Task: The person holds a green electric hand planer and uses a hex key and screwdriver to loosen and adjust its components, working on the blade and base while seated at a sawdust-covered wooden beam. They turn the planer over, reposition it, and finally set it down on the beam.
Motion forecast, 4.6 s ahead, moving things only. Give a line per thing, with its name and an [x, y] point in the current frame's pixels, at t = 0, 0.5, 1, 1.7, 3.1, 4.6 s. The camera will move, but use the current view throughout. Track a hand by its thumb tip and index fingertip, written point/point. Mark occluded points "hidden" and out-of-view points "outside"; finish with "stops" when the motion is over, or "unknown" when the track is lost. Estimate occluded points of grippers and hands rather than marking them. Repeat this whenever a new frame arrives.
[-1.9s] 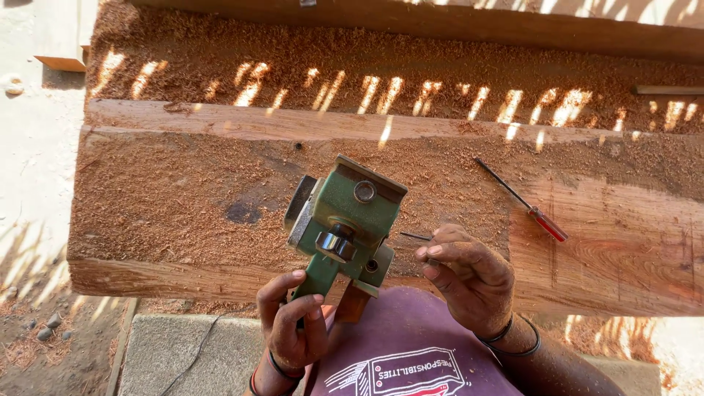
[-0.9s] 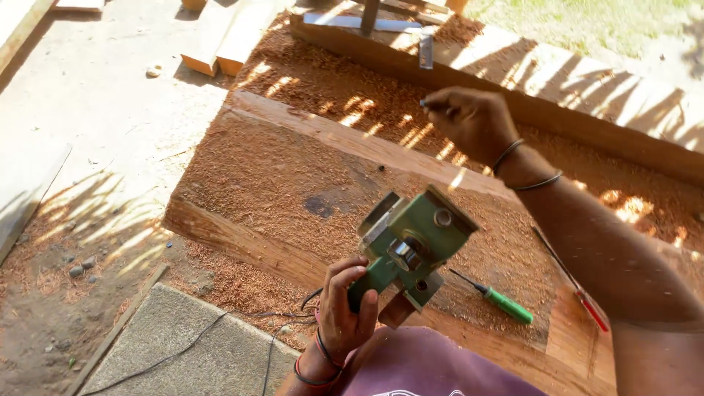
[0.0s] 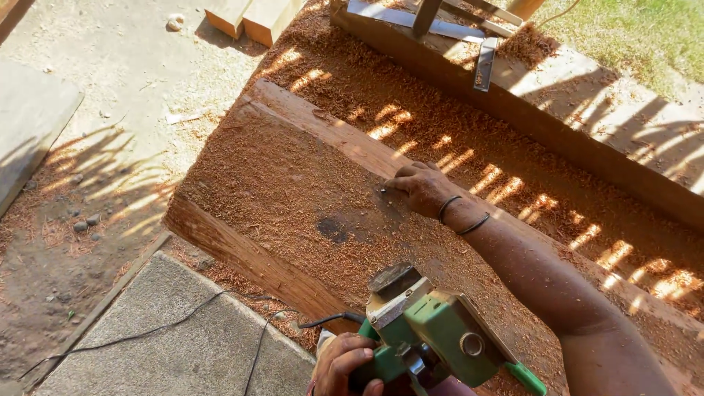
small metal carbon brush: [383, 189] [383, 189] [371, 173] [381, 188] [370, 186] [405, 201]
right hand: [394, 192]/[386, 186] [389, 191]/[385, 185] [380, 182]/[372, 178] [404, 199]/[380, 188] [397, 190]/[374, 187] [436, 196]/[416, 188]

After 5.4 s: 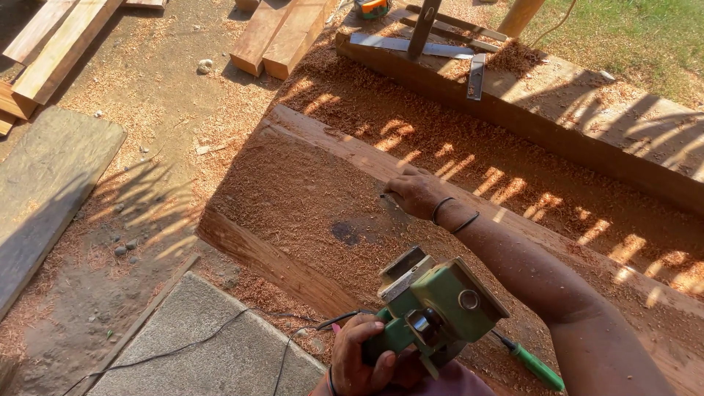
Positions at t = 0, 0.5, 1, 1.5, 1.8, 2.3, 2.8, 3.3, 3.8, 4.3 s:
green electric hand planer: [432, 310] [433, 296] [405, 273] [368, 273] [388, 293] [425, 306] [416, 300] [503, 350] [503, 342] [504, 339]
green-handled screwdriver: [524, 355] [524, 355] [524, 355] [524, 355] [524, 355] [526, 359] [542, 368] [536, 363] [536, 368] [527, 367]
small metal carbon brush: [384, 196] [399, 195] stops
left hand: [393, 353]/[379, 323] [407, 334]/[386, 302] [374, 312]/[373, 283] [342, 302]/[340, 279] [364, 326]/[373, 301] [399, 336]/[406, 313] [390, 333]/[384, 308] [507, 377]/[496, 319] [524, 374]/[508, 317] [527, 364]/[509, 316]
right hand: [388, 194]/[387, 191] [457, 219]/[452, 208] [449, 338]/[446, 321] [426, 330]/[418, 304] [499, 362]/[508, 333] [560, 395]/[563, 376] outside/[565, 376] [570, 394]/[555, 367] [572, 394]/[551, 371] [564, 387]/[537, 369]

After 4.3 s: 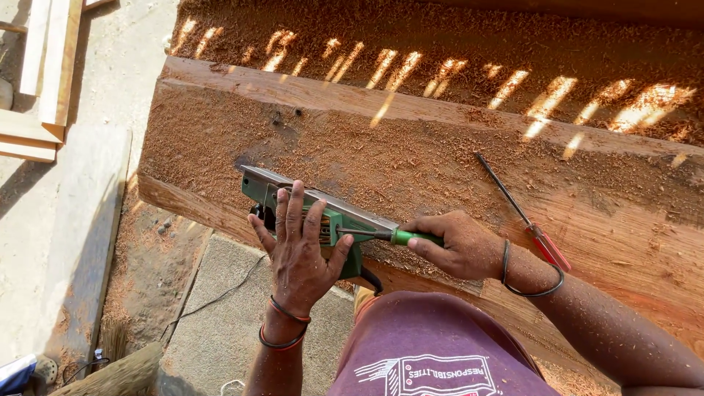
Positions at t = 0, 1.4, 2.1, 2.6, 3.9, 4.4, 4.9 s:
left hand: [350, 237]/[322, 199] [327, 260]/[311, 214] [334, 252]/[303, 221] [327, 262]/[275, 210] [324, 258]/[293, 215] stops

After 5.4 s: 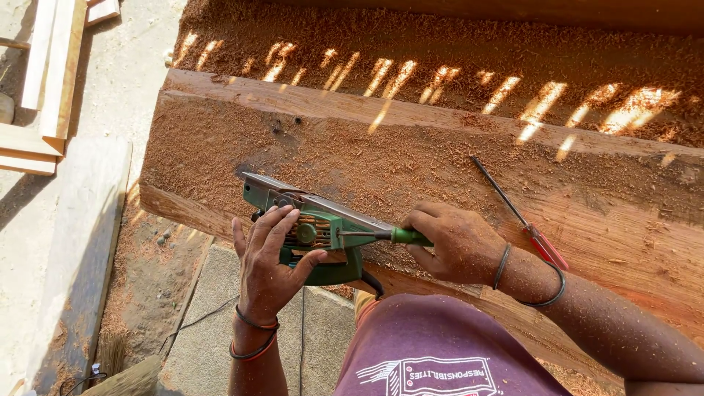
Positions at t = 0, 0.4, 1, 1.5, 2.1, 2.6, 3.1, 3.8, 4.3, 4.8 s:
green-handled screwdriver: [400, 235] [399, 234] [400, 232] [397, 233] [401, 239] [403, 235] [402, 235] [402, 232] [402, 232] [419, 209]
right hand: [409, 247]/[410, 234] [411, 247]/[406, 231] [409, 246]/[405, 229] [409, 248]/[401, 231] [407, 252]/[402, 232] [416, 243]/[410, 234] [413, 242]/[409, 235] [410, 245]/[405, 228] [414, 242]/[405, 227] [421, 225]/[422, 209]

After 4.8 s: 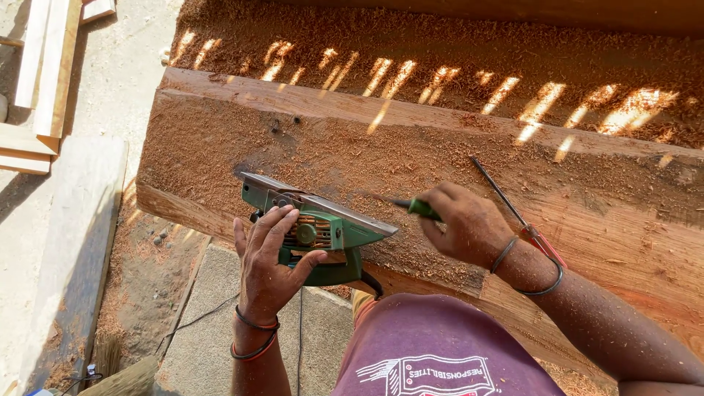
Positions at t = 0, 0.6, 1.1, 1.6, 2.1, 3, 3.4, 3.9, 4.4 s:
green-handled screwdriver: [418, 207] [416, 207] [429, 213] [429, 213] [429, 213] [429, 213] [429, 213] [421, 213] [405, 219]
small black screw cap: hidden hidden hidden hidden [348, 236] [393, 138] [351, 145] stops
left hand: [325, 255]/[296, 212] [326, 254]/[296, 213] [324, 254]/[295, 215] [326, 256]/[295, 213] [327, 256]/[298, 212] [325, 257]/[295, 218] [324, 258]/[295, 220] [324, 257]/[296, 216] [331, 253]/[312, 216]
right hand: [421, 222]/[421, 207] [399, 219]/[407, 198] [343, 242]/[346, 230] [347, 245]/[347, 227] [358, 252]/[354, 229] [393, 144]/[398, 139] [356, 151]/[353, 143] [403, 214]/[410, 197] [421, 223]/[403, 210]

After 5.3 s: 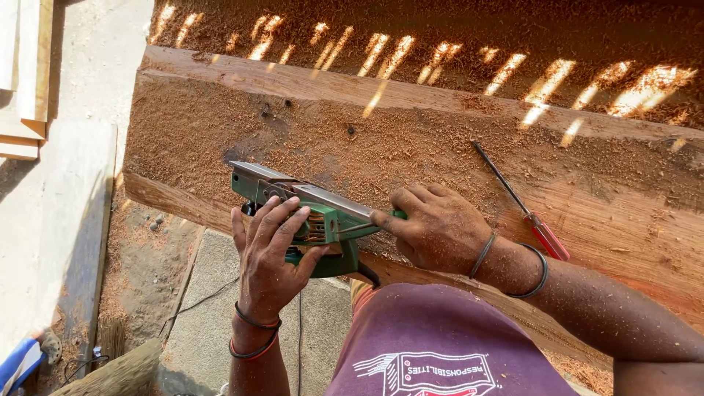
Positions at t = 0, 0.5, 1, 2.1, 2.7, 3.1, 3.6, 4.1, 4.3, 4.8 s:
green-handled screwdriver: [396, 217] [390, 218] [387, 210] [396, 189] [389, 175] [390, 170] [382, 191] [374, 212] stops
right hand: [396, 241]/[373, 217] [394, 232]/[376, 212] [397, 226]/[378, 209] [336, 232]/[355, 209] [339, 228]/[360, 209] [341, 229]/[361, 208] [349, 233]/[360, 211] [340, 243]/[338, 225] stops

